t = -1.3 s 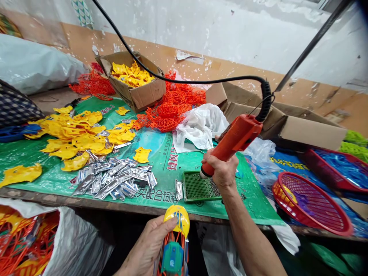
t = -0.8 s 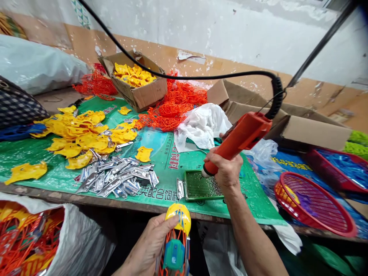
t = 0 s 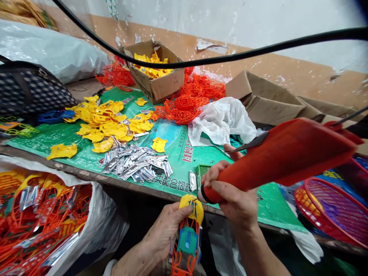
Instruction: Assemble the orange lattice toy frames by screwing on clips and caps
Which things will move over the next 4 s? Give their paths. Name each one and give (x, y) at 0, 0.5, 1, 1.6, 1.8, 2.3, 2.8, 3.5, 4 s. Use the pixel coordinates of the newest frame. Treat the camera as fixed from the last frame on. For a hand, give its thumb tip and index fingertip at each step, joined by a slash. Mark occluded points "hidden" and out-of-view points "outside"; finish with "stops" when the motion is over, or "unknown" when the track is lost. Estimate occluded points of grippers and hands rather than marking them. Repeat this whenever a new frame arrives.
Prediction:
orange electric screwdriver: (276, 157) (262, 160) (261, 160) (266, 139) (264, 140) (263, 141) (261, 141) (306, 169) (278, 173)
orange lattice toy car with yellow cap: (188, 233) (189, 234) (188, 232) (189, 225) (189, 225) (190, 226) (191, 226) (194, 228) (194, 228)
left hand: (195, 206)/(197, 213) (196, 206)/(198, 213) (196, 205)/(198, 209) (195, 204)/(196, 210) (194, 203)/(195, 205) (193, 204)/(193, 209) (193, 202)/(195, 214) (195, 203)/(197, 210) (195, 203)/(197, 207)
right hand: (210, 181)/(220, 156) (202, 184)/(206, 180) (205, 180)/(211, 175) (226, 150)/(231, 149) (226, 150)/(231, 150) (227, 150)/(231, 150) (225, 151)/(231, 150) (228, 187)/(246, 156) (218, 187)/(233, 160)

